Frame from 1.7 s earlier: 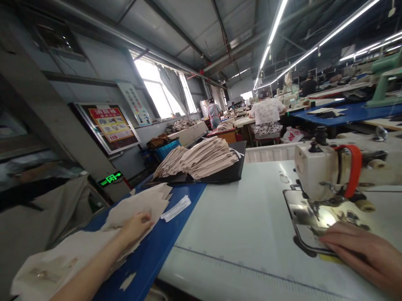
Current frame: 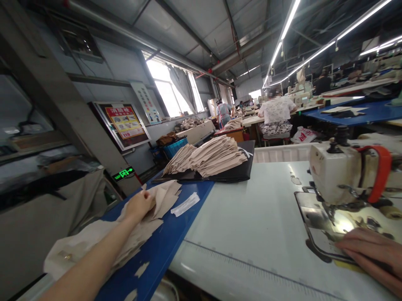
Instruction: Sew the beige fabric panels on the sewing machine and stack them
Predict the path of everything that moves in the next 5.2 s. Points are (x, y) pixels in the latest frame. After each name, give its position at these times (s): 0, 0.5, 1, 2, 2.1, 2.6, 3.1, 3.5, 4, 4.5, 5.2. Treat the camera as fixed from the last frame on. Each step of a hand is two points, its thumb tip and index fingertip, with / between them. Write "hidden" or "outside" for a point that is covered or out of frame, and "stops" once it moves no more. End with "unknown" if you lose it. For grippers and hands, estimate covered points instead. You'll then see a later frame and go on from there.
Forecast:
beige fabric panel with zipper: (154, 200) (125, 175) (196, 202) (260, 242) (259, 243) (270, 239) stops
left hand: (154, 193)/(149, 198) (111, 151)/(112, 157) (202, 161)/(195, 154) (285, 240)/(282, 218) (288, 256)/(283, 230) (210, 204)/(212, 199) (191, 205)/(195, 206) (190, 204)/(193, 205) (187, 202)/(190, 203) (186, 207)/(190, 203) (186, 203)/(187, 203)
right hand: (347, 253)/(335, 251) (346, 251)/(335, 246) (345, 249)/(336, 255) (349, 251)/(331, 247) (343, 268)/(319, 251) (337, 268)/(317, 258) (338, 268)/(319, 257) (340, 267)/(319, 256) stops

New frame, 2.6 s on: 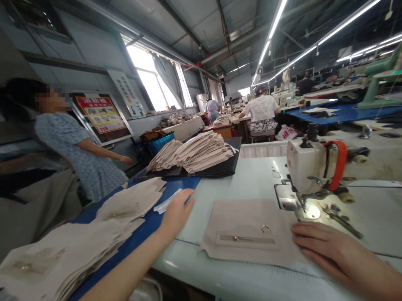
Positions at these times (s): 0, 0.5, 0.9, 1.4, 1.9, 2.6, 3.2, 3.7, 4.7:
small white label: hidden hidden hidden hidden hidden hidden hidden (173, 201) (275, 215)
left hand: (193, 200)/(196, 196) (175, 203)/(179, 203) (173, 202)/(177, 202) (171, 200)/(174, 201) (170, 205)/(174, 200) (169, 201)/(171, 200) (166, 200)/(170, 198) (171, 203)/(172, 205) (272, 219)/(275, 225)
right hand: (304, 251)/(289, 243) (305, 250)/(291, 242) (306, 249)/(291, 241) (307, 249)/(292, 242) (307, 250)/(292, 242) (308, 251)/(292, 242) (311, 254)/(295, 243) (310, 255)/(294, 244) (309, 254)/(295, 250)

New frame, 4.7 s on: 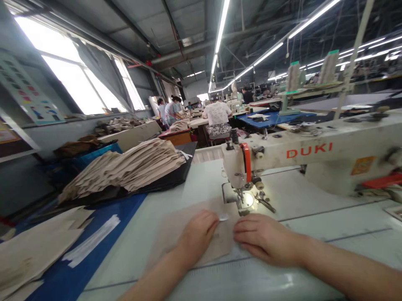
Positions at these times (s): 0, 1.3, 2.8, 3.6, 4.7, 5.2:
beige fabric panel with zipper: (190, 238) (190, 238) (190, 238) (199, 232) (204, 218) (204, 214)
small white label: (221, 218) (235, 214) (237, 211) (212, 213) (219, 203) (220, 200)
left hand: (218, 223)/(222, 228) (227, 218)/(235, 222) (230, 213)/(239, 217) (229, 220)/(239, 215) (237, 210)/(243, 205) (239, 208)/(245, 205)
right hand: (243, 246)/(235, 247) (243, 244)/(243, 243) (243, 239)/(243, 239) (243, 219)/(242, 220) (246, 208)/(247, 210) (247, 207)/(248, 210)

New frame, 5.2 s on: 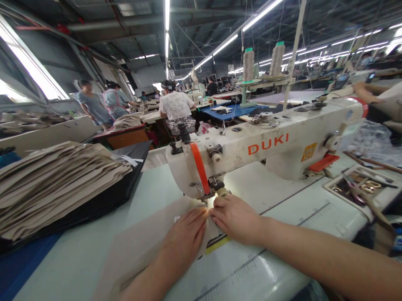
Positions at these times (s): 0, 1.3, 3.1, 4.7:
beige fabric panel with zipper: (154, 247) (145, 255) outside hidden
small white label: (178, 219) (167, 222) hidden hidden
left hand: (202, 223)/(210, 215) (195, 223)/(203, 215) outside unknown
right hand: (212, 218)/(214, 220) (214, 220)/(218, 226) (212, 241)/(209, 258) (213, 254)/(208, 254)

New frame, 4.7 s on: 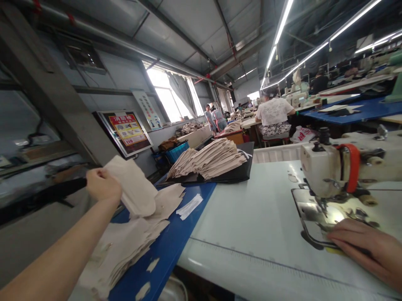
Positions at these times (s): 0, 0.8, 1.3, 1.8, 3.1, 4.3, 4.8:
beige fabric panel with zipper: (131, 187) (265, 235) (262, 230) (265, 222) stops
small white label: hidden hidden hidden hidden (195, 203) (306, 224) (315, 214)
left hand: (123, 162)/(119, 160) (297, 244)/(301, 229) (291, 238)/(288, 218) (195, 202)/(196, 202) (192, 204)/(194, 207) (299, 220)/(303, 229) (306, 211)/(314, 217)
right hand: (334, 244)/(325, 242) (331, 233)/(326, 242) (328, 253)/(316, 254) (328, 256)/(313, 248) (336, 261)/(317, 247) (335, 262)/(334, 265) (331, 256)/(325, 253)

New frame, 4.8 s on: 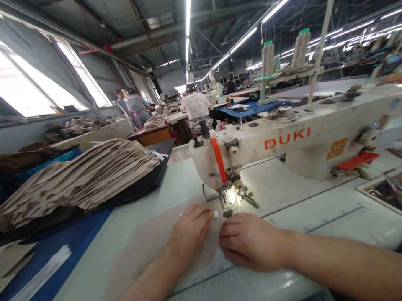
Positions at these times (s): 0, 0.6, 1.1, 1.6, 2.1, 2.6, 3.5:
beige fabric panel with zipper: (163, 251) (163, 251) (163, 251) (174, 240) (170, 242) (174, 233) (179, 225)
small white label: (215, 214) (219, 213) (220, 215) (189, 219) (189, 219) (193, 211) (197, 206)
left hand: (207, 216)/(215, 217) (213, 216)/(219, 219) (211, 217)/(221, 218) (212, 221)/(222, 219) (213, 225)/(221, 214) (218, 215)/(223, 206) (220, 213)/(226, 205)
right hand: (225, 256)/(223, 252) (224, 255)/(228, 253) (224, 257)/(228, 253) (226, 222)/(225, 222) (223, 219)/(225, 219) (225, 210)/(227, 211) (228, 207)/(232, 212)

